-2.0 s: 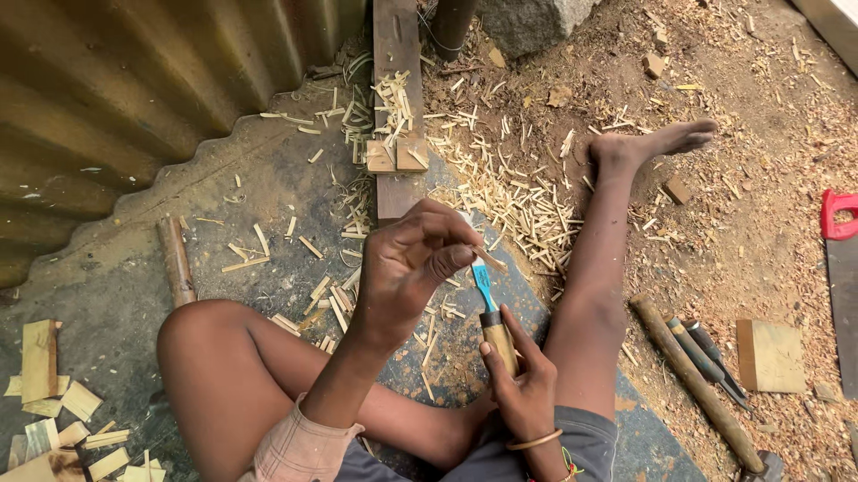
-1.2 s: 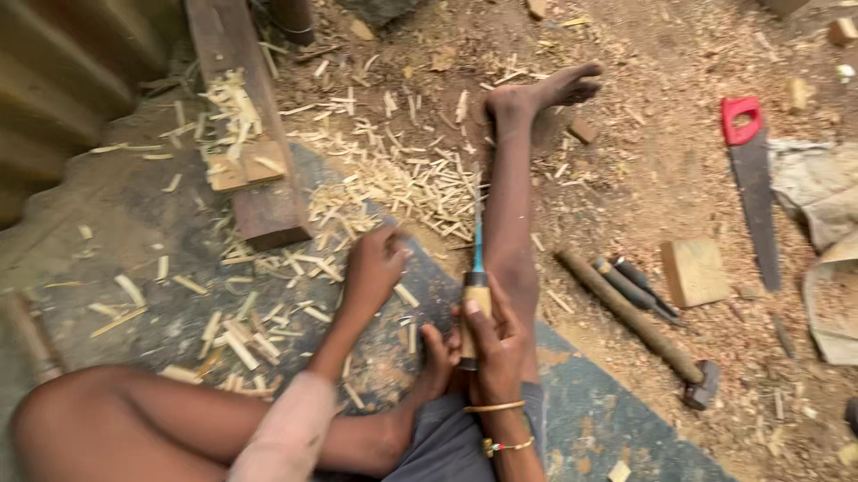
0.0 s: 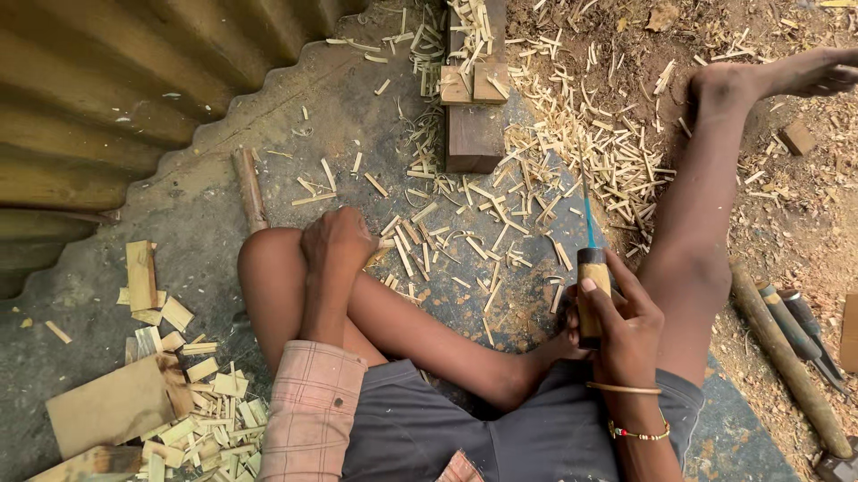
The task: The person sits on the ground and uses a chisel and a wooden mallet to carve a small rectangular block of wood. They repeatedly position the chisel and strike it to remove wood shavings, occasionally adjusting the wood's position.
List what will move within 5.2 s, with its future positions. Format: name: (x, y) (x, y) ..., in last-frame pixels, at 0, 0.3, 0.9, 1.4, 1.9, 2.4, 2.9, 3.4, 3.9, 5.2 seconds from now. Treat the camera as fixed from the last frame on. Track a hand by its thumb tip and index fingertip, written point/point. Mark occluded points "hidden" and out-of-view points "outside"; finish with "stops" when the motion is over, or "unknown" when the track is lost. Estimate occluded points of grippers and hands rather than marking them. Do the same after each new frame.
blue chisel with wooden handle: (590, 230) (599, 240) (581, 263) (577, 267) (570, 263) (574, 255) (587, 242) (592, 234) (601, 239) (591, 248)
left hand: (367, 233)/(359, 230) (351, 250)/(345, 246) (379, 291)/(362, 298) (383, 258)/(353, 268) (414, 300)/(383, 300) (458, 295)/(448, 299) (448, 249)/(437, 211) (480, 220)/(495, 202) (431, 219)/(437, 214) (482, 171)/(485, 160)
right hand: (586, 285)/(604, 247) (597, 322)/(615, 264) (589, 338)/(599, 279) (586, 337)/(599, 282) (577, 327)/(589, 276) (580, 310)/(591, 266) (589, 292)/(605, 255) (592, 283)/(609, 250) (599, 286)/(614, 254) (574, 303)/(607, 253)

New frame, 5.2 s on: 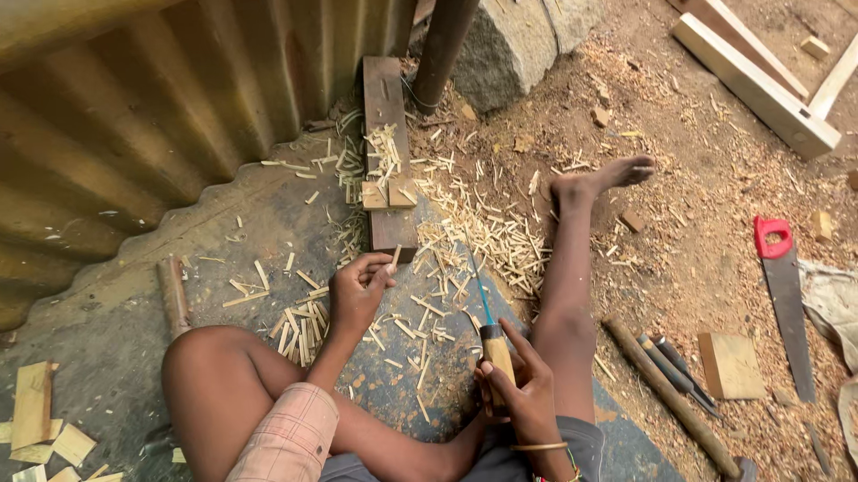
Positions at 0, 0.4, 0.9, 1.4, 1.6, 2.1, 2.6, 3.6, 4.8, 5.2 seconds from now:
blue chisel with wooden handle: (488, 313) (479, 319) (470, 323) (448, 322) (441, 321) (430, 309) (426, 298) (447, 314) (444, 308) (442, 304)
small thin wooden stick: (395, 257) (396, 235) stops
left hand: (392, 263)/(394, 254) (393, 248)/(391, 244) (391, 250)/(388, 243) (391, 257)/(393, 249) (407, 289)/(401, 264) (428, 334)/(408, 274) (422, 316)/(408, 259) (401, 273)/(396, 241) (392, 244)/(389, 243) (392, 244)/(391, 243)
right hand: (484, 363)/(501, 316) (480, 372)/(495, 325) (477, 379)/(489, 333) (459, 378)/(465, 331) (450, 374)/(455, 329) (439, 367)/(439, 318) (432, 348)/(434, 304) (453, 362)/(463, 320) (453, 357)/(461, 313) (455, 354)/(457, 309)

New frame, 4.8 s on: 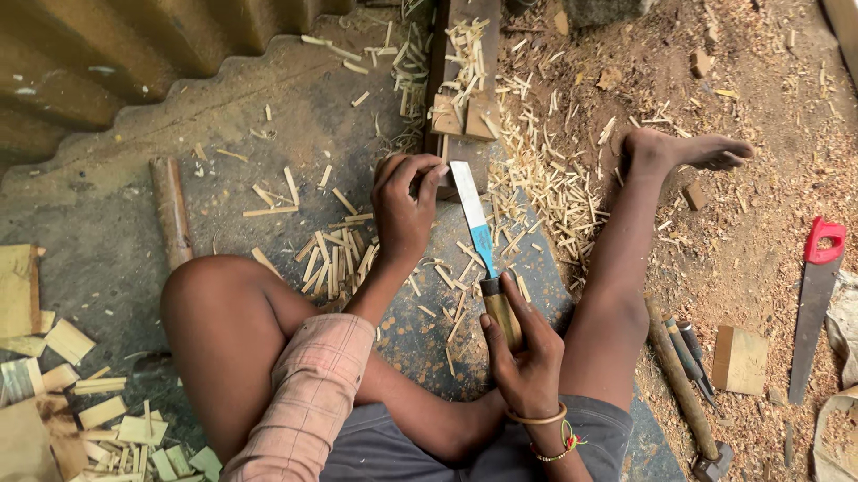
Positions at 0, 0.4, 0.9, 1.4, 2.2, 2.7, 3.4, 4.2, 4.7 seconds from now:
blue chisel with wooden handle: (488, 261) (490, 258) (490, 258) (477, 249) (491, 254) (472, 241) (539, 273) (517, 282) (514, 254)
left hand: (440, 167)/(435, 164) (438, 166)/(435, 164) (438, 163)/(436, 163) (437, 161)/(437, 161) (437, 164)/(433, 158) (439, 165)/(424, 157) (438, 174)/(440, 163) (453, 170)/(458, 156) (456, 172)/(459, 139)
right hand: (487, 318)/(508, 272) (494, 318)/(510, 269) (493, 317)/(502, 264) (472, 296)/(483, 251) (497, 317)/(506, 264) (471, 298)/(483, 248) (522, 333)/(554, 295) (514, 337)/(540, 301) (518, 311)/(537, 269)

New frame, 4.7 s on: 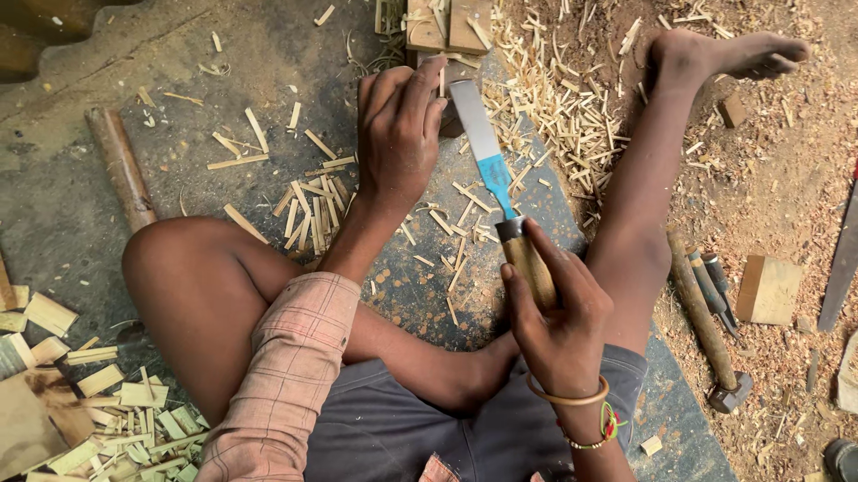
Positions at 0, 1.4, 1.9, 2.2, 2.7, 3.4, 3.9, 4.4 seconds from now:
blue chisel with wooden handle: (504, 201) (499, 194) (478, 198) (467, 194) (480, 189) (486, 216) (473, 230) (461, 193)
small thin wooden stick: (441, 80) (434, 80) (427, 69) (427, 69) (426, 81) (409, 90) (413, 93) hidden
left hand: (437, 102)/(436, 59) (431, 104)/(386, 73) (425, 101)/(386, 73) (424, 102)/(387, 74) (420, 106)/(416, 87) (397, 111)/(394, 104) (400, 120)/(401, 124) (415, 121)/(408, 118)
right hand: (509, 267)/(531, 218) (489, 255)/(518, 208) (489, 270)/(495, 215) (470, 265)/(481, 211) (478, 248)/(505, 203) (487, 274)/(512, 229) (473, 289)/(490, 244) (459, 254)/(477, 203)

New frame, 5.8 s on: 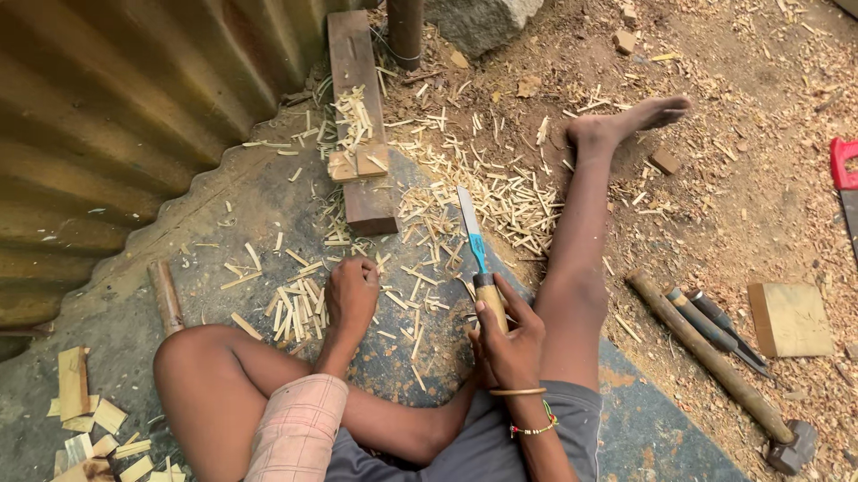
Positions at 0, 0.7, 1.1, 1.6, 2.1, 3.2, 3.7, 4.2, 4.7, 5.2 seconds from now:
blue chisel with wooden handle: (481, 261) (595, 256) (590, 250) (544, 258) (551, 282) (466, 369) (481, 310) (500, 299) (501, 291) (474, 308)
left hand: (373, 269)/(373, 269) (504, 243)/(496, 238) (433, 284)/(429, 280) (291, 296)/(300, 285) (297, 280)/(297, 276) (301, 293)/(308, 288) (338, 271)/(339, 266) (345, 256)/(345, 252) (390, 279)/(378, 270) (367, 256)/(361, 244)
right hand: (481, 304)/(497, 275) (570, 289)/(597, 272) (554, 287)/(561, 289) (523, 303)/(531, 296) (526, 332)/(542, 308) (463, 456)/(478, 405) (475, 379)/(496, 327) (491, 364)/(511, 317) (492, 355)/(514, 313) (474, 368)/(494, 322)

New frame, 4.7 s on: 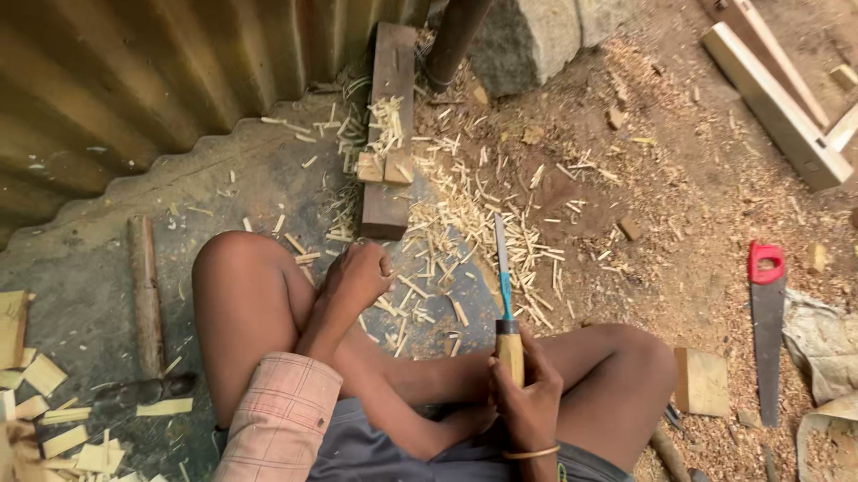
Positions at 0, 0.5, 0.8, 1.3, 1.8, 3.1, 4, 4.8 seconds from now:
blue chisel with wooden handle: (507, 307) (475, 319) (473, 318) (469, 321) (470, 316) (421, 303) (424, 300) (418, 287)
small thin wooden stick: hidden hidden (385, 227) (387, 215) (393, 211) stops
left hand: (393, 280)/(385, 270) (394, 254)/(390, 241) (381, 235)/(375, 228) (387, 225)/(371, 222) (384, 225)/(379, 223) (400, 271)/(400, 247) (397, 276)/(399, 251) (422, 294)/(402, 231)
right hand: (492, 364)/(514, 328) (470, 375)/(492, 335) (469, 375)/(490, 335) (468, 378)/(488, 337) (470, 372)/(489, 332) (423, 354)/(436, 307) (428, 351)/(437, 306) (418, 338)/(430, 294)

